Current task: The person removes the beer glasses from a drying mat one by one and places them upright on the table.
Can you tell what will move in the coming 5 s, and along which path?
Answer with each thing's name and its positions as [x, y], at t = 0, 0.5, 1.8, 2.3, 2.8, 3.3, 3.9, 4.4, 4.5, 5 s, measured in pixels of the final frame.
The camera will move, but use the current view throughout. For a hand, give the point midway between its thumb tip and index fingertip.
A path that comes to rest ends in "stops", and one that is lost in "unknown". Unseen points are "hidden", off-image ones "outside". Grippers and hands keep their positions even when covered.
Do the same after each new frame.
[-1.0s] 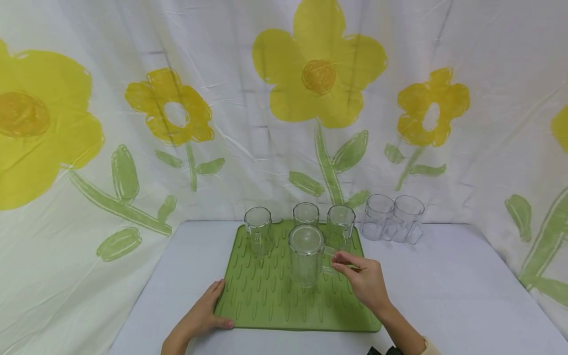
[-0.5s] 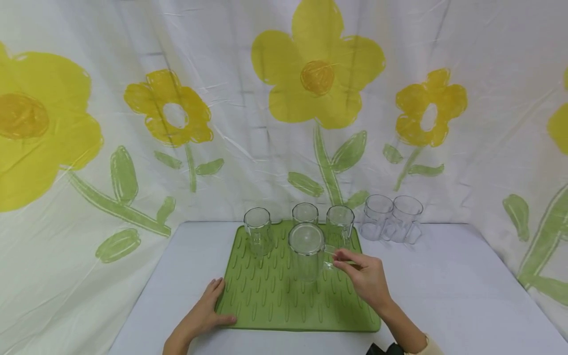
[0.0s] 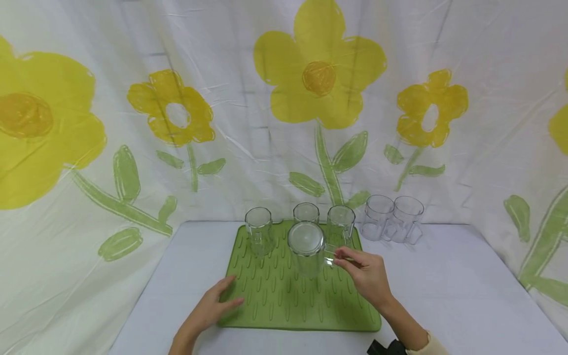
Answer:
clear glass beer mug: [306, 249] [307, 246] [305, 243] [303, 247] [299, 252] [297, 258] [294, 262] stops
left hand: [235, 286] [244, 281] [256, 265] [263, 260] [270, 257] [275, 255] [279, 250] stops
right hand: [332, 257] [332, 257] [333, 258] [330, 259] [330, 263] [324, 268] [321, 275] stops

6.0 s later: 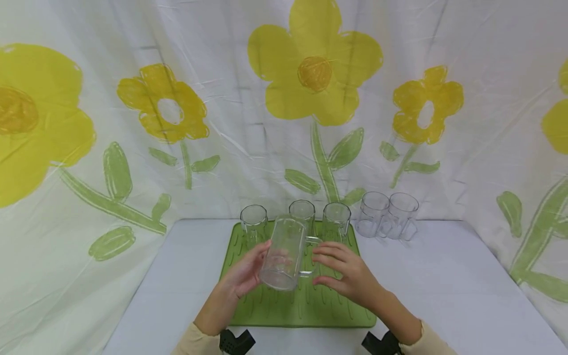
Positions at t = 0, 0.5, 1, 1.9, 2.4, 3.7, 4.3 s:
clear glass beer mug: [284, 254] [283, 253] [285, 254] [289, 267] [292, 271] [299, 264] [309, 252]
left hand: [274, 243] [273, 249] [276, 250] [281, 261] [283, 266] [289, 265] [289, 256]
right hand: [308, 273] [313, 256] [318, 248] [319, 250] [322, 256] [326, 249] [337, 241]

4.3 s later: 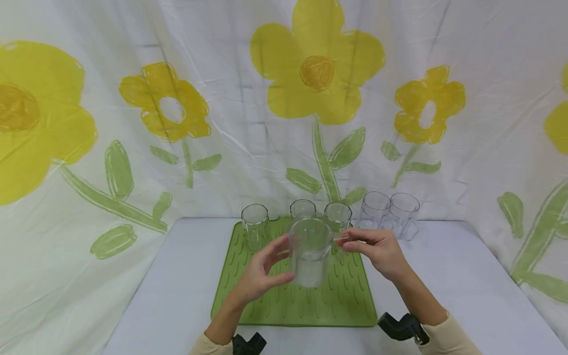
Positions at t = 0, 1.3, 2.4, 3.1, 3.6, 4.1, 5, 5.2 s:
clear glass beer mug: [311, 251] [372, 200] [411, 183] [429, 183] [442, 185] [452, 189] [445, 208] [439, 213]
left hand: [290, 256] [264, 266] [245, 278] [232, 287] [227, 293] [225, 296] [222, 301] [222, 301]
right hand: [339, 241] [402, 207] [436, 194] [451, 194] [463, 198] [472, 203] [459, 222] [454, 225]

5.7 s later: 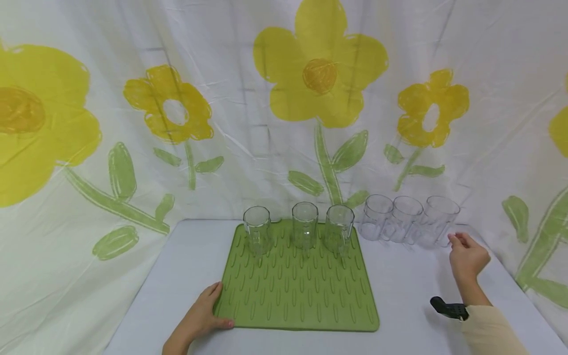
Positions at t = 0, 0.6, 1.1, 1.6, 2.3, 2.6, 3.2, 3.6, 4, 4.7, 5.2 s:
right hand: [451, 234] [446, 235] [447, 238] [442, 243] [393, 246] [376, 244] [351, 245] [341, 248] [338, 247] [345, 243] [348, 244]

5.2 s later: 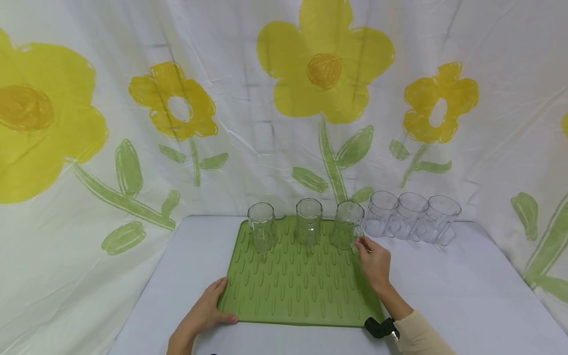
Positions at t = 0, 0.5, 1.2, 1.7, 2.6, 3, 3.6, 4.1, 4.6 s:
clear glass beer mug: [347, 225] [349, 227] [350, 226] [352, 226] [351, 225] [347, 224] [338, 227] [329, 230] [325, 233]
right hand: [352, 241] [360, 240] [363, 239] [366, 238] [369, 236] [368, 238] [359, 240] [353, 243] [347, 245]

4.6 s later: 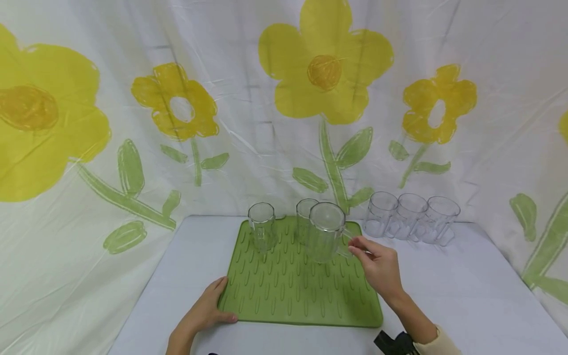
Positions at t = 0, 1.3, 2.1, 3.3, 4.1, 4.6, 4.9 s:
clear glass beer mug: [325, 233] [324, 232] [322, 231] [312, 234] [309, 240] [306, 244] [305, 245]
right hand: [346, 245] [345, 244] [345, 245] [339, 248] [337, 252] [333, 257] [331, 259]

